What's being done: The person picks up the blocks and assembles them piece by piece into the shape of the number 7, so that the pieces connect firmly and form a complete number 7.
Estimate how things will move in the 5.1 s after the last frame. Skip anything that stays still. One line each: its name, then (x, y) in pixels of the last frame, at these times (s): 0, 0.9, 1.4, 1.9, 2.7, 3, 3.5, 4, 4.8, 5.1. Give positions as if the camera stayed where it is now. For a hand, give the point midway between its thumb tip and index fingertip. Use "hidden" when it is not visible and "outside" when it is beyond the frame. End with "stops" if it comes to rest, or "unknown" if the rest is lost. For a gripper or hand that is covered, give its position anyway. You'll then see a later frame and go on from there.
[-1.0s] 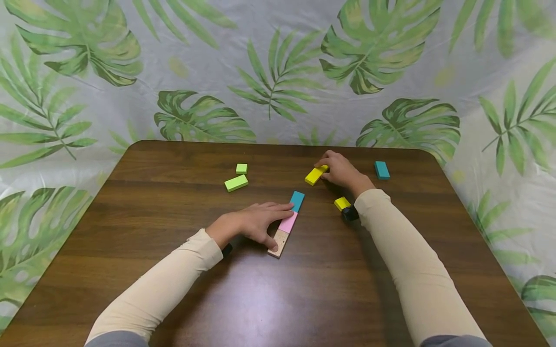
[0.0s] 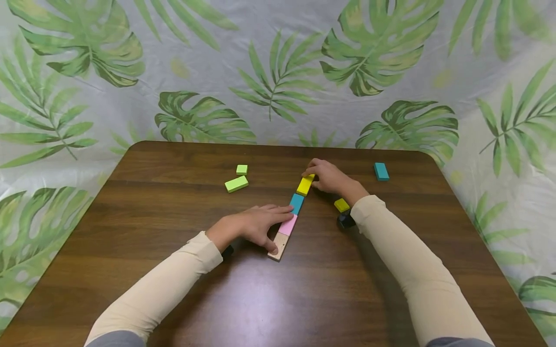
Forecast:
right hand: (310, 180) (306, 183) (306, 184) (308, 183) (355, 163) (369, 160) (389, 164) (400, 176) (385, 168) (384, 169)

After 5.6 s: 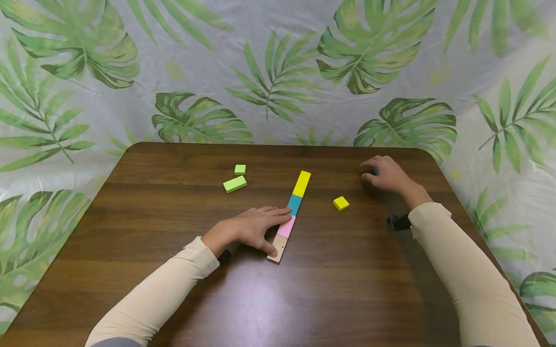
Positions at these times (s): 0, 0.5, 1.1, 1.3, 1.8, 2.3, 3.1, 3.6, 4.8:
small yellow square block: (341, 203) (340, 204) (340, 202) (340, 202) (338, 189) (335, 179) (325, 170) (322, 168) (308, 167)
right hand: (364, 172) (343, 203) (342, 203) (342, 200) (341, 188) (339, 177) (329, 168) (326, 166) (313, 166)

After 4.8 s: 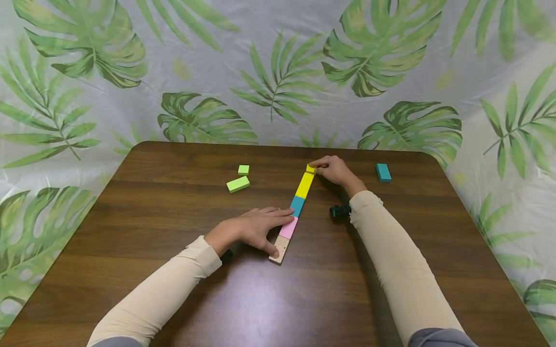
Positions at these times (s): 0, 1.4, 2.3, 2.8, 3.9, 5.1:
teal rectangular block: (383, 173) (383, 173) (383, 173) (383, 173) (381, 172) (345, 165)
right hand: (316, 168) (315, 168) (340, 154) (389, 165) (384, 171) (349, 165)

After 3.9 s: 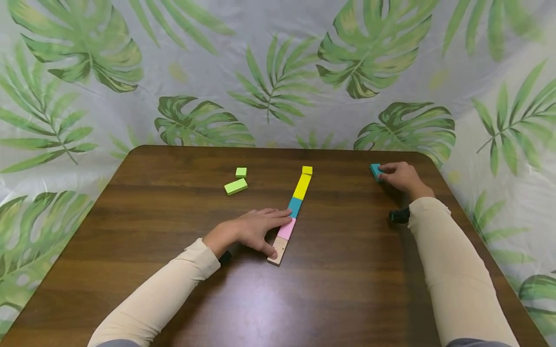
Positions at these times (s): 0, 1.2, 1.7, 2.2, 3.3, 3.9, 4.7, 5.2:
teal rectangular block: (377, 172) (342, 166) (324, 160) (313, 157) (290, 162) (290, 168) stops
right hand: (380, 171) (346, 165) (330, 160) (319, 158) (297, 161) (298, 166) stops

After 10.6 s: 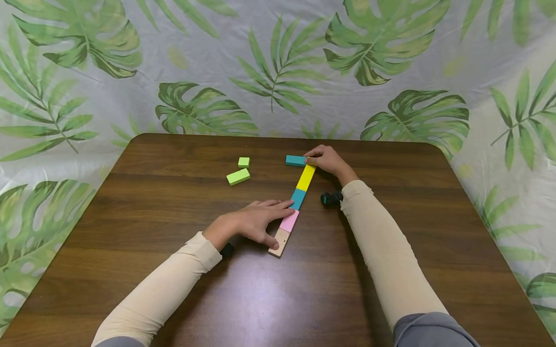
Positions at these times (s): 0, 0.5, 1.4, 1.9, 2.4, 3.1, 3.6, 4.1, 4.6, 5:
long lime green block: (238, 176) (238, 176) (238, 176) (238, 176) (238, 176) (240, 176) (239, 177) (238, 177) (245, 178) (261, 177)

